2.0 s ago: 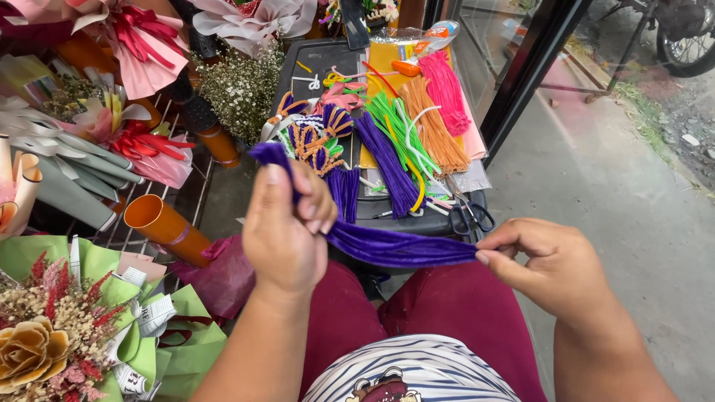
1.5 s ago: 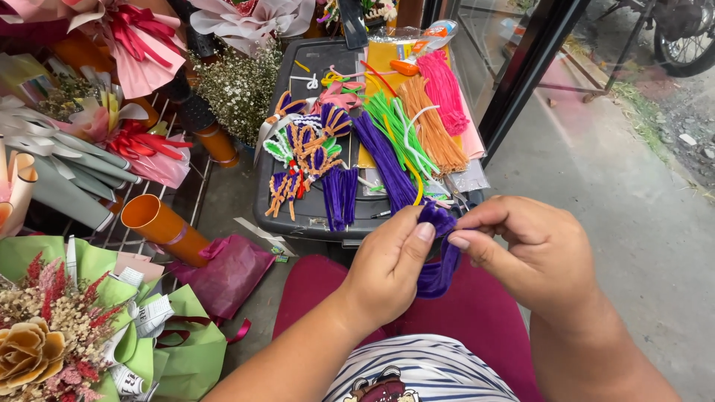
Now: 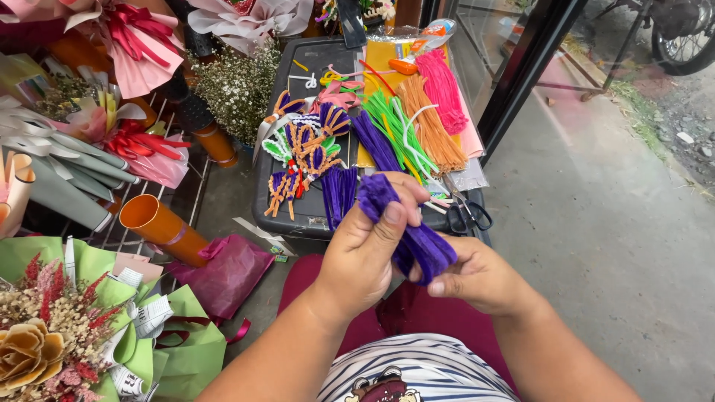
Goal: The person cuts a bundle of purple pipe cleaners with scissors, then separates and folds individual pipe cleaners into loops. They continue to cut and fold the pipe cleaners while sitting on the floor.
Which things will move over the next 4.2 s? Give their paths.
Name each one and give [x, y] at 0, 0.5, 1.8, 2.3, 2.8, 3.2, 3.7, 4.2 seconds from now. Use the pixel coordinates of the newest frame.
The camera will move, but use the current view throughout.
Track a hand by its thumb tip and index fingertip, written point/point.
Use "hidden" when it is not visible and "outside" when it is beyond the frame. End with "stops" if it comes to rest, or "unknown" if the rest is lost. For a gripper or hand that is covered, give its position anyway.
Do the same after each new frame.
bundle of purple pipe cleaners: [409, 232] [400, 229] [431, 290] [395, 266] [389, 261] [380, 251] [366, 234] [394, 243]
dark-handled scissors: [463, 208] [463, 208] [463, 208] [460, 203] [469, 206] [525, 226] [438, 304] [425, 289]
left hand: [393, 206]/[416, 222] [376, 195]/[393, 210] [455, 309]/[433, 303] [418, 248]/[401, 277] [369, 217]/[407, 273] [356, 202]/[396, 259] [340, 199]/[382, 245] [374, 228]/[399, 253]
right hand: [428, 288]/[418, 276] [463, 312]/[431, 303] [432, 285]/[456, 295] [463, 210]/[476, 191] [473, 226]/[485, 213] [533, 247]/[532, 230] [477, 343]/[406, 337] [468, 333]/[407, 316]

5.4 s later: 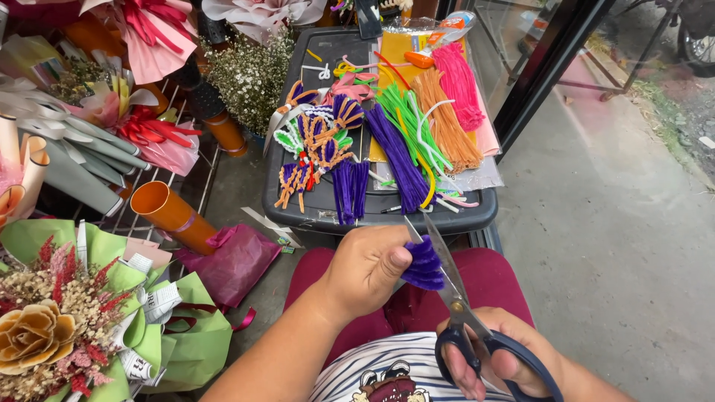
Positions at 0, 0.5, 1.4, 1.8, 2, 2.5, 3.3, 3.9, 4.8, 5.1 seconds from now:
bundle of purple pipe cleaners: [421, 266] [429, 283] [287, 258] [297, 256] [312, 242] [342, 188] [350, 187] [371, 187] stops
dark-handled scissors: [463, 310] [459, 309] [496, 218] [484, 194] [476, 191] [484, 196] stops
short purple pipe cleaner: hidden hidden hidden hidden hidden hidden hidden [345, 210] [406, 265] [399, 272]
left hand: [403, 254]/[402, 270] [416, 275]/[402, 283] [285, 237]/[288, 239] [293, 237]/[296, 239] [312, 231]/[311, 226] [353, 178]/[338, 177] [333, 182]/[333, 187] [332, 174]/[335, 175] [377, 268]/[377, 267] [365, 279]/[365, 278]
right hand: [505, 354]/[460, 376] [503, 349]/[445, 366] [497, 232]/[514, 238] [486, 210]/[507, 208] [474, 206]/[488, 194] [445, 266]/[444, 245] [436, 266]/[433, 249] [434, 267]/[431, 250] [433, 266]/[438, 265] [434, 270]/[435, 274]

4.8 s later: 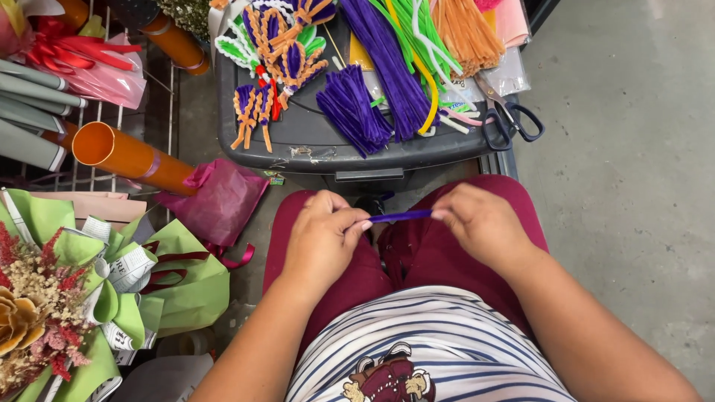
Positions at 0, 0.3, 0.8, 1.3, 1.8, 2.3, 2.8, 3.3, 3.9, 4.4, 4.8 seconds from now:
short purple pipe cleaner: [400, 216] [392, 221] [390, 202] [390, 203] [386, 210] [382, 218] [341, 168] [297, 123] stops
short purple pipe cleaner: hidden hidden hidden hidden hidden hidden hidden hidden [332, 128] [371, 175] [415, 196]
left hand: [364, 221]/[364, 219] [351, 232]/[351, 230] [391, 221]/[388, 216] [397, 219]/[394, 217] [402, 227]/[413, 216] [381, 214]/[391, 212] [324, 176]/[324, 166] [333, 150]/[323, 132] [349, 153]/[353, 148] [367, 214]/[365, 208] [389, 235]/[389, 231]
right hand: [434, 212]/[440, 209] [436, 215]/[437, 218] [407, 223]/[403, 225] [398, 223]/[396, 231] [400, 231]/[400, 245] [401, 236]/[399, 249] [413, 212]/[398, 231] [407, 213]/[394, 232] [401, 215]/[390, 233] [417, 196]/[413, 186] [439, 166]/[439, 158]

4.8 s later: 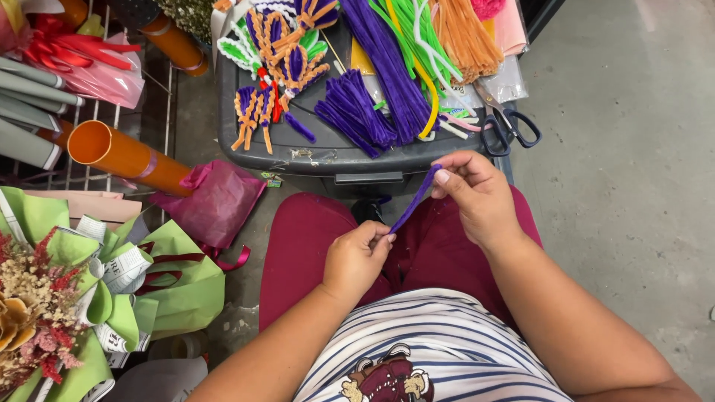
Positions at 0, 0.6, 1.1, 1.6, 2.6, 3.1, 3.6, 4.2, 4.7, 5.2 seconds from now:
short purple pipe cleaner: [414, 201] [417, 208] [389, 197] [385, 199] [376, 220] [375, 227] [378, 223] [300, 135] stops
left hand: [388, 240]/[389, 235] [385, 236]/[383, 230] [400, 225]/[398, 226] [396, 223]/[395, 218] [392, 229]/[388, 226] [391, 232]/[396, 226] [371, 213]/[381, 206] [305, 137]/[298, 138] [365, 154]/[362, 149] [346, 144]/[331, 132]
right hand: [439, 172]/[438, 164] [454, 176]/[451, 175] [413, 219]/[412, 218] [404, 223]/[404, 225] [400, 234]/[397, 239] [401, 251]/[396, 261] [403, 242]/[398, 251] [395, 224]/[389, 230] [392, 226]/[386, 233] [390, 229]/[386, 234]

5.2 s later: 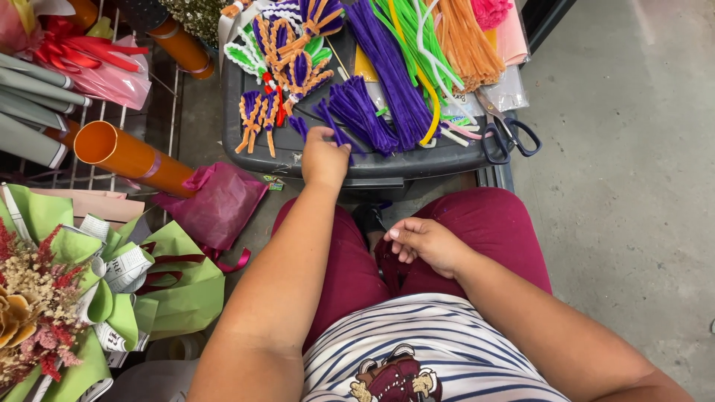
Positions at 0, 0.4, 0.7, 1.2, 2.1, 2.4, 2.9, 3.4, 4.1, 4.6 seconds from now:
short purple pipe cleaner: [334, 128] [357, 153] [406, 221] [423, 229] [410, 204] [411, 216] [394, 204] [396, 205] [383, 225] [382, 222]
left hand: [348, 148]/[333, 135] [364, 163]/[368, 158] [400, 248]/[407, 244] [415, 261]/[417, 261] [388, 242]/[386, 238] [385, 243]/[385, 240] [386, 215]/[391, 208] [393, 216]/[394, 212] [398, 230]/[400, 225] [341, 192]/[347, 195]
right hand: [390, 232]/[386, 238] [403, 219]/[399, 216] [443, 193]/[433, 172] [446, 193]/[441, 187] [452, 194]/[451, 176] [442, 191]/[431, 180] [413, 221]/[409, 224] [409, 222]/[405, 232] [406, 244]/[405, 261] [405, 237]/[404, 254]

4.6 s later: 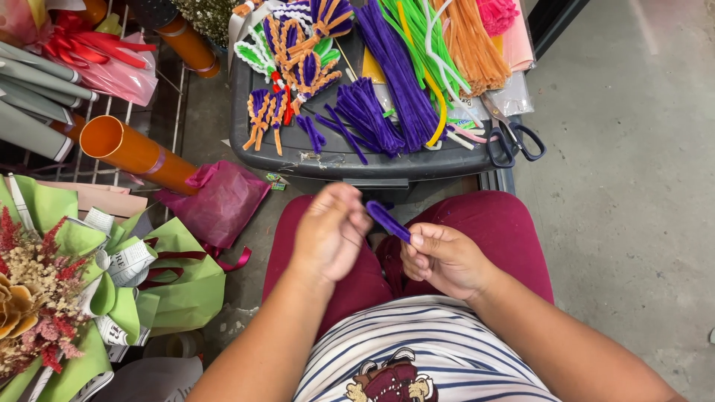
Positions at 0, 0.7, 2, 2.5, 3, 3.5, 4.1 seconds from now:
short purple pipe cleaner: [389, 222] [321, 139] [321, 123] stops
short purple pipe cleaner: [346, 134] [346, 134] [339, 140] [419, 232] [406, 212] [395, 204] [401, 202]
left hand: [349, 192]/[355, 194] [329, 143]/[325, 149] [341, 170]/[336, 164] [390, 250]/[391, 247] [375, 231]/[378, 230] [368, 221]/[371, 218] [395, 219]/[394, 218]
right hand: [411, 237]/[410, 254] [411, 217]/[399, 227] [401, 225]/[395, 236] [441, 197]/[438, 184] [440, 205]/[438, 195] [419, 222]/[418, 217] [407, 223]/[409, 228]

